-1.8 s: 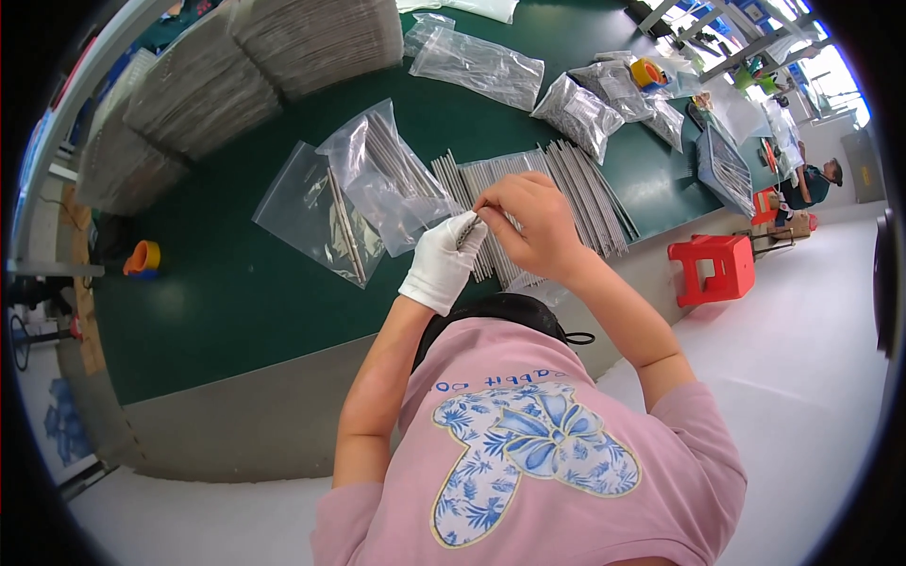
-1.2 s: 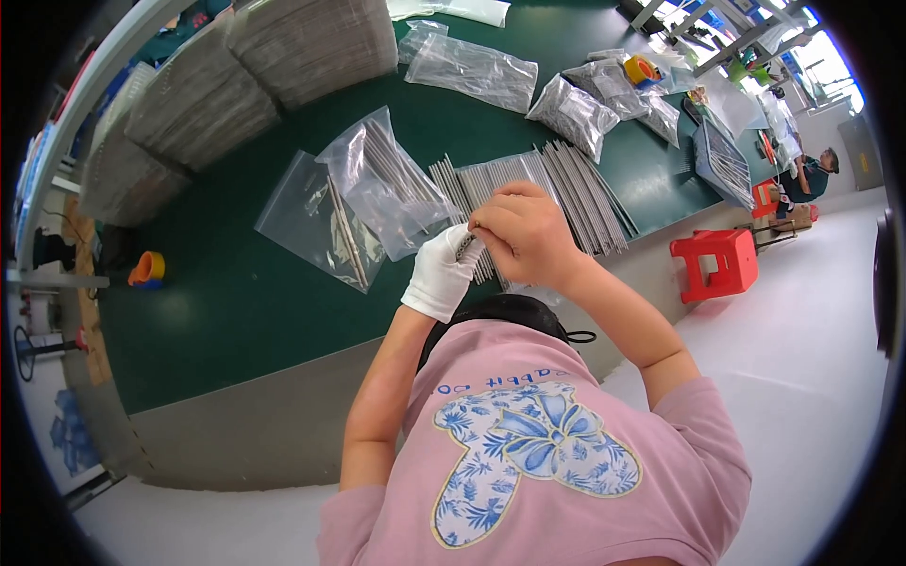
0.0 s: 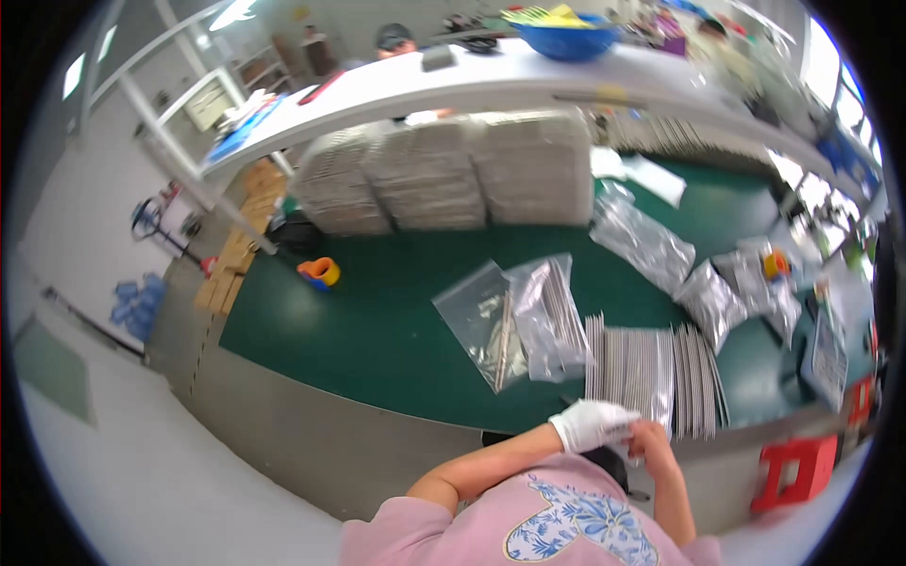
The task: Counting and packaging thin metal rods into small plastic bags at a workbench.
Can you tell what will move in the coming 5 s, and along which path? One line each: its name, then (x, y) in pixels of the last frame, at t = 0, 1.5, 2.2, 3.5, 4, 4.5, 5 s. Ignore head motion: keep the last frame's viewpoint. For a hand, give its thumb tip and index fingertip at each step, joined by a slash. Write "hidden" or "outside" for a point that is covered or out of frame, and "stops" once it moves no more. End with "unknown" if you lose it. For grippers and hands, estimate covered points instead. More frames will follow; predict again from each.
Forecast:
small bundle of thin metal rods: (620, 429) (523, 389) (692, 417) hidden hidden hidden hidden
left hand: (622, 433)/(636, 417) (491, 367)/(501, 380) (699, 421)/(691, 406) (635, 436)/(638, 433) (613, 416)/(614, 415) stops
right hand: (634, 424)/(628, 437) (546, 373)/(548, 376) (654, 539)/(652, 535) (584, 563)/(579, 562) (598, 552)/(593, 552) (588, 547)/(583, 547) (570, 556)/(566, 556)

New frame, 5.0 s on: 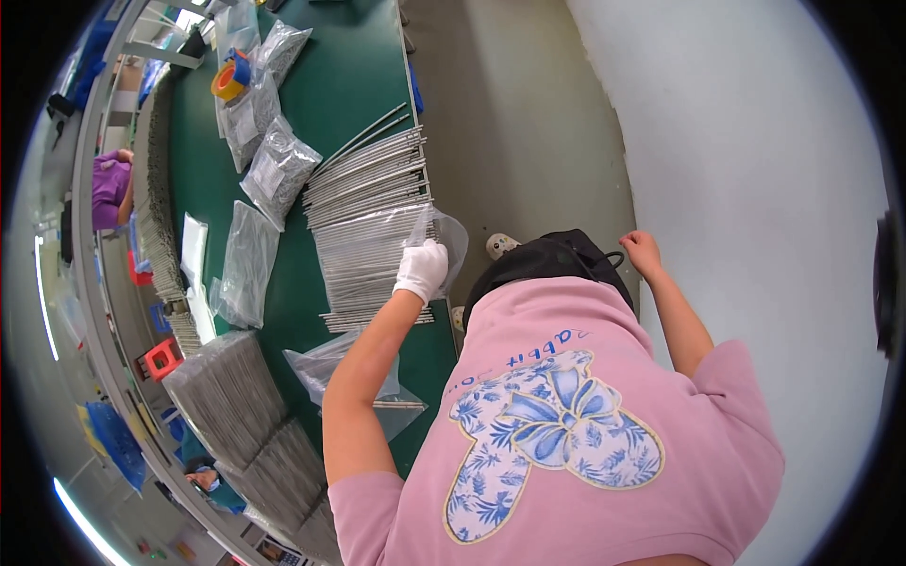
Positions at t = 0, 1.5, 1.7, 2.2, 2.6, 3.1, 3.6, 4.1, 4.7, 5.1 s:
bundle of thin metal rods: (406, 248) (337, 333) (369, 381) (389, 392) (384, 410) (380, 412) stops
left hand: (436, 255)/(433, 257) (340, 305)/(355, 316) (350, 357)/(374, 365) (375, 374)/(381, 372) (383, 379)/(368, 377) stops
right hand: (621, 239)/(622, 242) (602, 194)/(604, 200) (564, 172)/(567, 178) (368, 317)/(358, 317) (357, 407)/(349, 412) (357, 406)/(349, 411) (356, 413)/(350, 413) (364, 405)/(355, 415) (354, 417)/(348, 423) (360, 417)/(353, 423)

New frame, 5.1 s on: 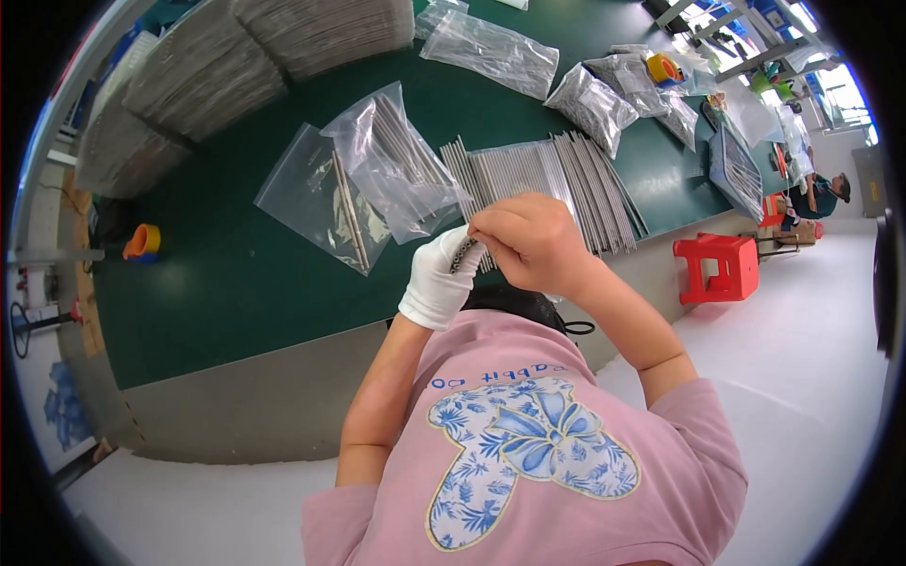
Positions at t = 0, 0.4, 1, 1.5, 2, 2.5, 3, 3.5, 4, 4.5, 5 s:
bundle of thin metal rods: (462, 253) (459, 255) (466, 254) (465, 250) (465, 253) (468, 246) (473, 250) (480, 246) (476, 248) (471, 250) (469, 246)
right hand: (486, 238)/(479, 230) (484, 240)/(480, 234) (482, 229)/(483, 223) (491, 228)/(492, 221) (489, 235)/(486, 228) (491, 226)/(490, 221) (494, 230)/(494, 225) (508, 217)/(508, 212) (504, 233)/(506, 226) (502, 236)/(501, 229) (501, 231)/(503, 218)

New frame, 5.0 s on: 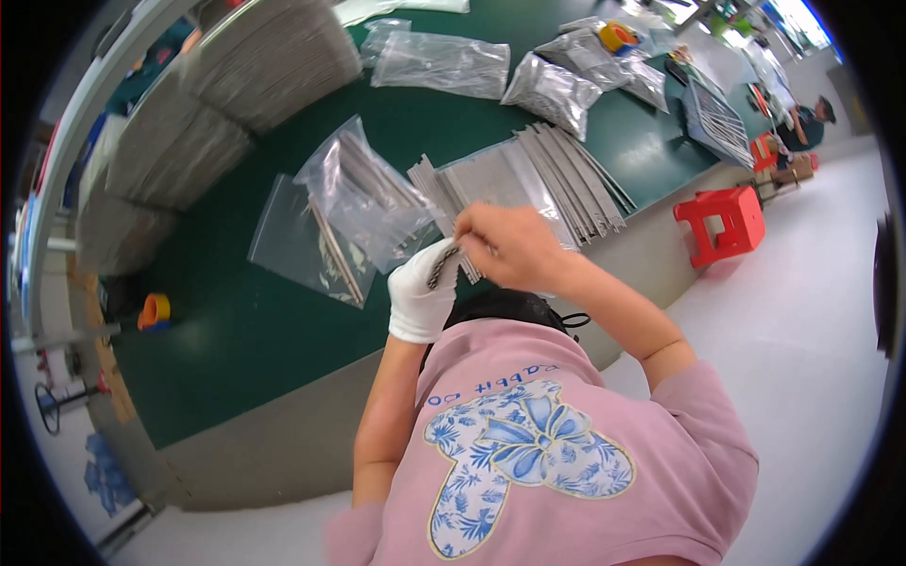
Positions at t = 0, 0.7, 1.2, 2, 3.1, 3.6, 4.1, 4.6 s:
bundle of thin metal rods: (442, 266) (423, 263) (429, 263) (437, 278) (438, 273) (440, 275) (440, 273) (433, 257)
thin metal rod: (453, 248) (558, 195) (558, 189) hidden hidden hidden hidden hidden
left hand: (457, 257)/(452, 241) (428, 247)/(430, 235) (429, 242)/(432, 242) (449, 274)/(456, 240) (458, 263)/(460, 233) (458, 265)/(461, 230) (458, 260)/(460, 233) (452, 249)/(438, 243)
right hand: (464, 247)/(463, 233) (620, 183)/(617, 183) (586, 230)/(582, 230) (452, 274)/(446, 271) (447, 268)/(442, 265) (447, 271)/(441, 269) (448, 273)/(439, 267) (438, 282)/(445, 274)

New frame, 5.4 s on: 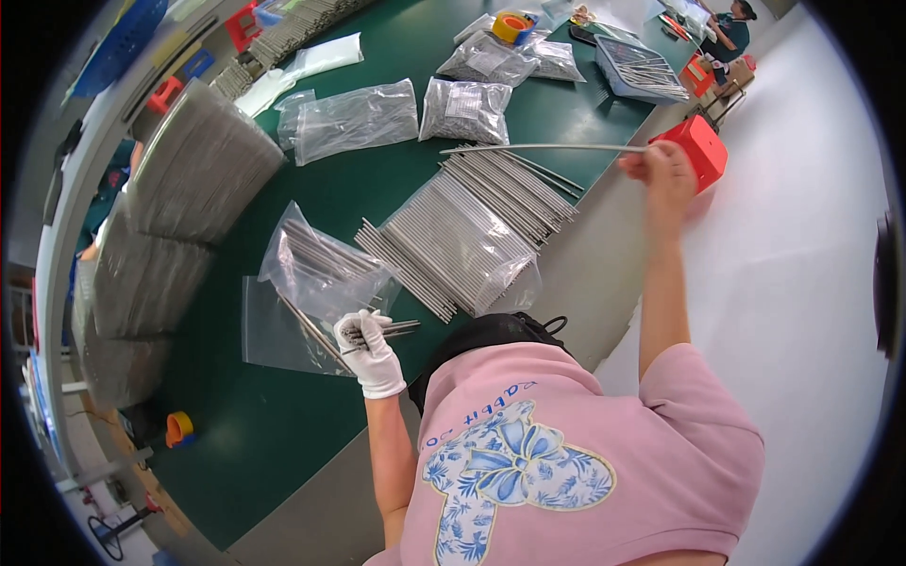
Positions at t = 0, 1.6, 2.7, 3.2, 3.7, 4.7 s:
bundle of thin metal rods: (377, 333) (393, 321) (411, 339) (412, 344) (408, 331) (407, 335)
left hand: (365, 314)/(365, 318) (401, 305)/(396, 290) (430, 318)/(421, 309) (425, 318)/(424, 307) (425, 314)/(416, 307) (419, 313)/(422, 298)
right hand: (651, 149)/(644, 146) outside (408, 327)/(402, 327) (412, 337)/(403, 339) (415, 338)/(403, 340) (411, 331)/(398, 334)

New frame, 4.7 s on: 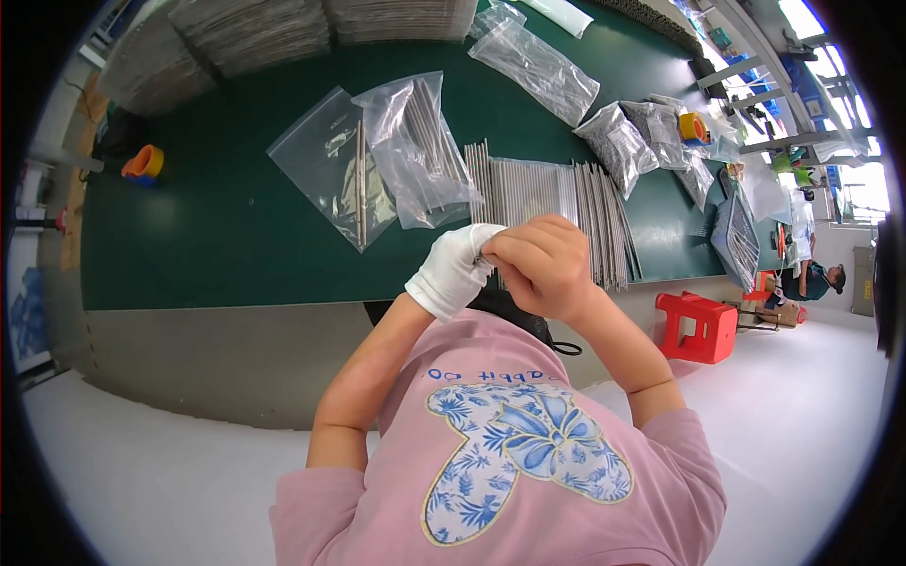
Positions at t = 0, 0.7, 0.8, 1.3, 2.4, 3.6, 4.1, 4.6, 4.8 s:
bundle of thin metal rods: (481, 258) (473, 255) (479, 248) (461, 222) (475, 241) stops
thin metal rod: hidden (477, 252) (499, 239) (656, 172) hidden hidden hidden hidden hidden
left hand: (493, 249)/(509, 241) (487, 257)/(502, 241) (494, 248)/(504, 236) (478, 219)/(482, 215) (487, 241)/(492, 226) (488, 239)/(497, 239) (497, 244)/(504, 229) stops
right hand: (501, 258)/(497, 250) (501, 257)/(486, 247) (524, 247)/(517, 235) (714, 186)/(718, 182) (523, 235)/(523, 228) (487, 242)/(497, 237) (497, 242)/(501, 236) (501, 230)/(508, 226) (500, 234)/(503, 227)

